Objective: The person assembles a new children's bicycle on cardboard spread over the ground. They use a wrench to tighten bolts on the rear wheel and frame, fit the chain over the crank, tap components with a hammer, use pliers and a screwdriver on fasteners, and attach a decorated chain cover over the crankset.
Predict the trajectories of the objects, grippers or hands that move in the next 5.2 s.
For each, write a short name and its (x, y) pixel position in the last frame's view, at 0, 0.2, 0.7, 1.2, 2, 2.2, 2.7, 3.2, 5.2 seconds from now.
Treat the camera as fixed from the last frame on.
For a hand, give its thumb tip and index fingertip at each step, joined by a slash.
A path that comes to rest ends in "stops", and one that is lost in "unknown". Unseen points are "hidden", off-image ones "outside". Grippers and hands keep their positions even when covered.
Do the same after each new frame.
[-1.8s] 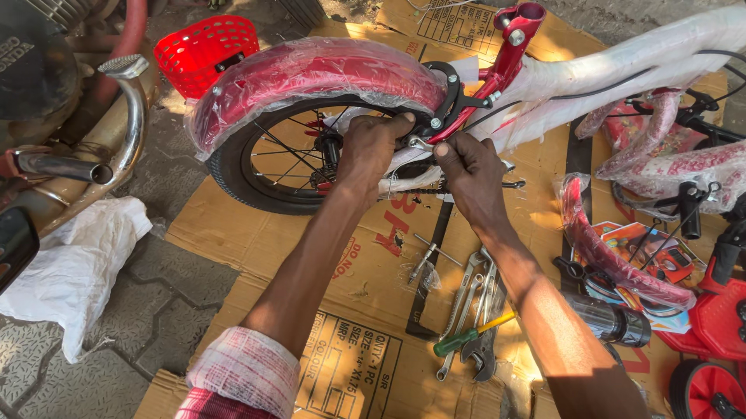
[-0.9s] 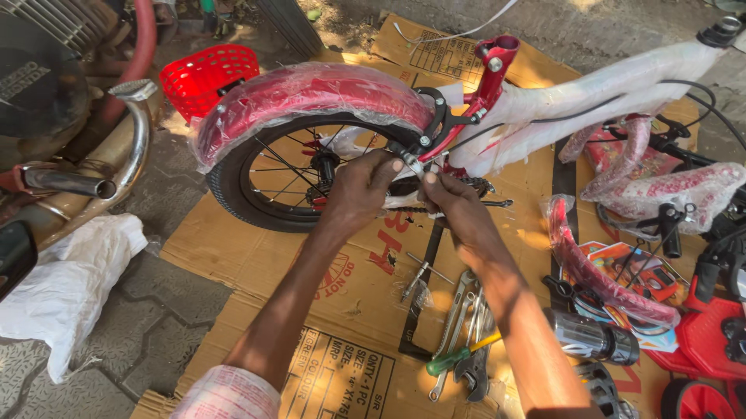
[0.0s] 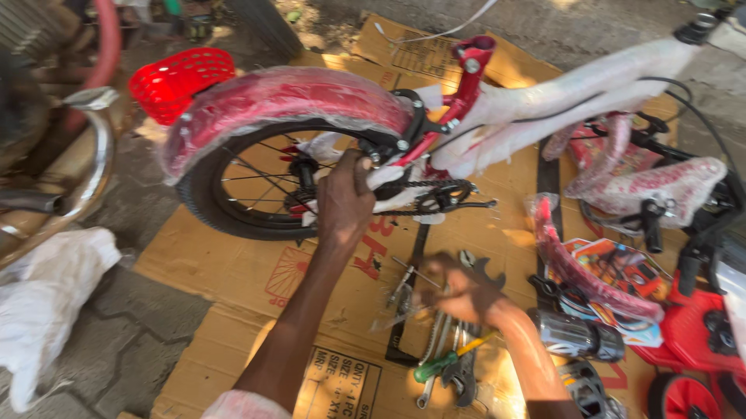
red and white children's bicycle: (402, 145) (402, 145) (403, 138) (383, 148) (364, 195) (366, 190) (365, 196) (364, 198) (387, 215)
left hand: (363, 159)/(363, 156) (366, 159)/(367, 162) (358, 158)/(362, 155) (351, 135)/(355, 138) (334, 150)/(308, 148) (418, 223)/(393, 196) (416, 251)/(404, 213) (410, 246)/(402, 222) (378, 218)/(376, 215)
right hand: (425, 284)/(422, 268) (490, 182)/(501, 176) (508, 125)/(494, 125) (475, 108)/(468, 112) (517, 174)/(516, 178) (482, 186)/(473, 190) (486, 177)/(444, 177) (485, 174)/(445, 180) outside

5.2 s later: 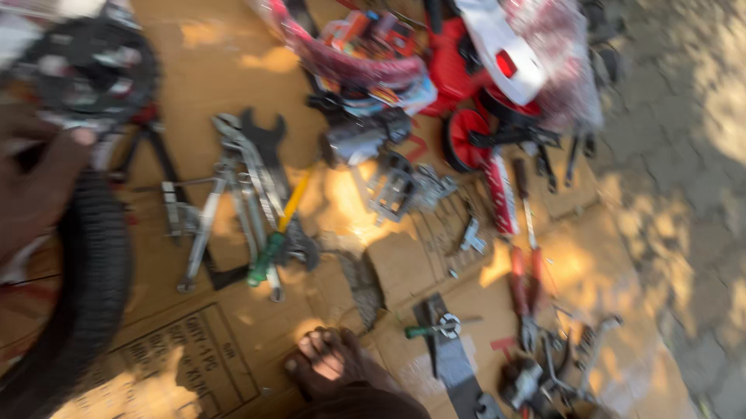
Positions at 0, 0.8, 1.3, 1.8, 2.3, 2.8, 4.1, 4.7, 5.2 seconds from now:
red and white children's bicycle: (47, 145) outside outside outside outside outside (26, 134) (21, 134) outside
steel hammer with dark handle: (522, 393) (326, 182) (287, 130) (286, 133) (307, 95) (288, 109) (243, 80) (266, 89) (270, 103)
left hand: (64, 148)/(59, 144) (126, 173)/(80, 135) (122, 171)/(83, 151) (126, 170)/(82, 148) (126, 167)/(87, 155) (137, 172)/(94, 149) (159, 185)/(149, 163) (155, 182)/(142, 150) (134, 179)/(121, 152)
right hand: (429, 379)/(431, 357) (345, 190)/(340, 194) (288, 118)/(280, 130) (293, 119)/(279, 127) (336, 99)/(292, 108) (299, 105)/(281, 120) (262, 74)/(242, 82) (259, 80)/(260, 100) (241, 167)/(229, 162)

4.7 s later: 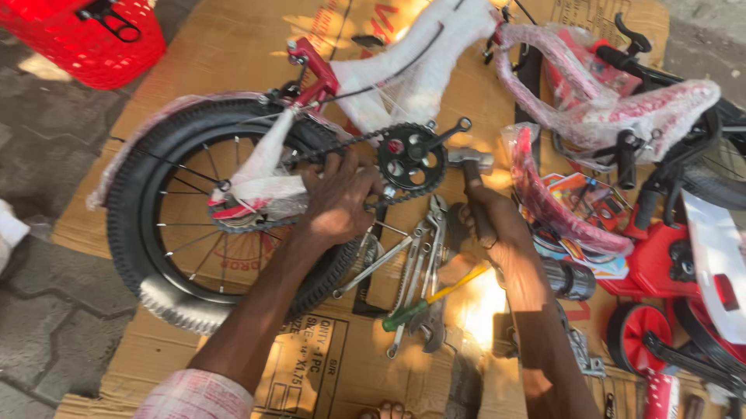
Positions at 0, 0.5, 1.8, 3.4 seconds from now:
red and white children's bicycle: (330, 149) (321, 144) (296, 133) (301, 131)
green and yellow screwdriver: (428, 301) (428, 301) (405, 50) (363, 48)
left hand: (368, 214)/(378, 190) (360, 205)/(367, 185) (379, 100)/(380, 87) (391, 118)/(390, 113)
right hand: (474, 185)/(462, 197) (427, 237)/(422, 229) outside/(475, 16) outside

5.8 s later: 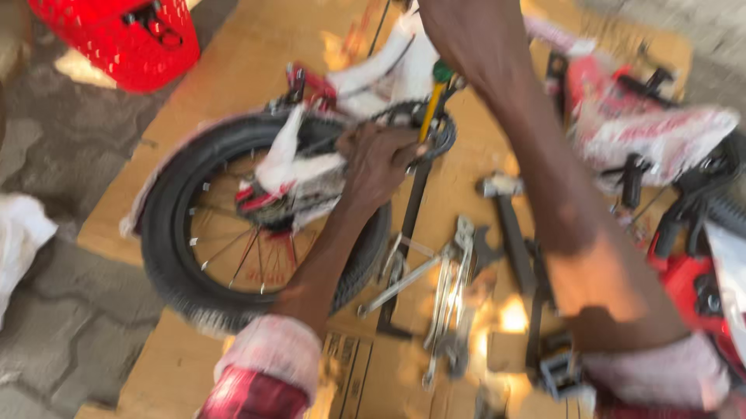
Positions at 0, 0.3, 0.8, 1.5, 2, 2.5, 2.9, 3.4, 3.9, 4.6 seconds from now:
steel hammer with dark handle: (512, 233) (512, 233) (509, 224) (502, 215) (458, 152) (463, 151) (460, 149) (475, 205) stops
green and yellow screwdriver: (438, 88) (623, 12) (466, 310) stops
left hand: (422, 143)/(421, 139) (422, 143)/(408, 117) (372, 130)/(354, 133) (398, 193)/(375, 129) (388, 179)/(375, 136) (388, 185)/(369, 139) (390, 182)/(370, 133) (388, 157)/(365, 134) (384, 158)/(367, 135) (395, 177)/(373, 132)
right hand: outside/(447, 17) outside (489, 230)/(507, 223) (486, 221)/(489, 218) (426, 171)/(445, 145) (438, 165)/(443, 155) (435, 169)/(435, 161) (480, 196)/(490, 186) (400, 163)/(459, 125) (435, 209)/(492, 171)

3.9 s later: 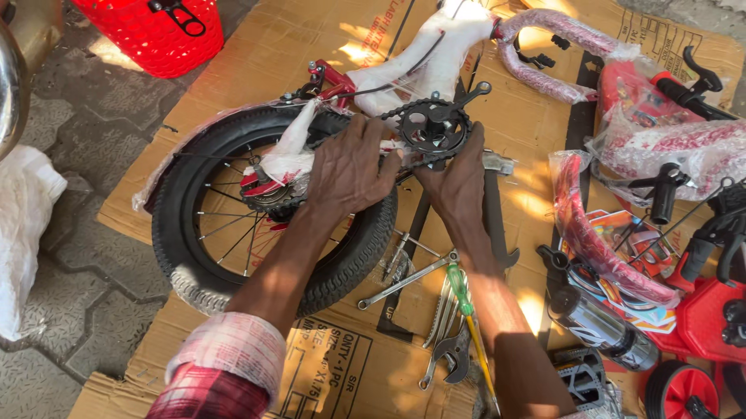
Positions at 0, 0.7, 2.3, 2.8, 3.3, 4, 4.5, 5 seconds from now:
red and white children's bicycle: (347, 137) (346, 133) (355, 145) (359, 146) (360, 146) (349, 136) stops
steel hammer with dark handle: (492, 209) (492, 209) (492, 209) (492, 209) (492, 209) (486, 149) (469, 139) (469, 142)
left hand: (395, 155)/(380, 130) (405, 175)/(386, 128) unknown
right hand: (413, 161)/(477, 125) (448, 210)/(510, 174) (430, 181)/(470, 124) (426, 186)/(467, 125) (479, 223)/(524, 198) (473, 177)/(489, 156) (452, 172)/(468, 136) (455, 179)/(474, 142)

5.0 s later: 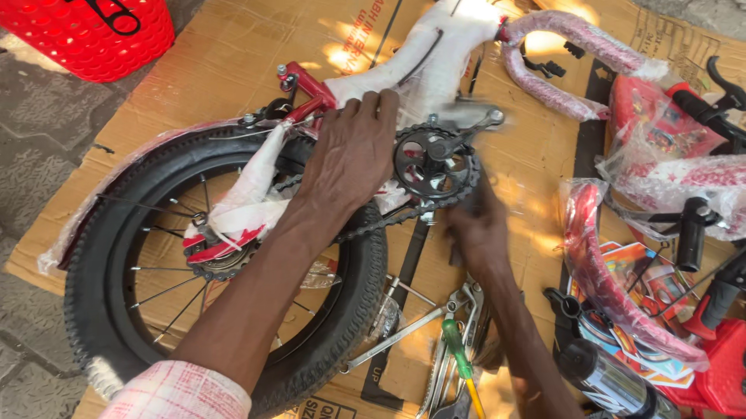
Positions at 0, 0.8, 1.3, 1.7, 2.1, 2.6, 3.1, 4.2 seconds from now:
steel hammer with dark handle: (473, 177) (484, 173) (480, 166) (457, 162) (465, 170) (502, 309) (456, 326) (468, 318)
left hand: (382, 131)/(384, 105) (369, 129)/(378, 88) (374, 131)/(380, 89) (373, 129)/(381, 94) (365, 131)/(380, 85) (405, 132)/(398, 121) (378, 142)/(375, 141) (390, 149)/(387, 135)
right hand: (453, 207)/(474, 164) (467, 190)/(478, 163) (465, 193)/(473, 162) (451, 197)/(456, 157) (452, 199)/(453, 173) (472, 310)/(499, 280) (426, 344)/(419, 272) (434, 333)/(418, 270)

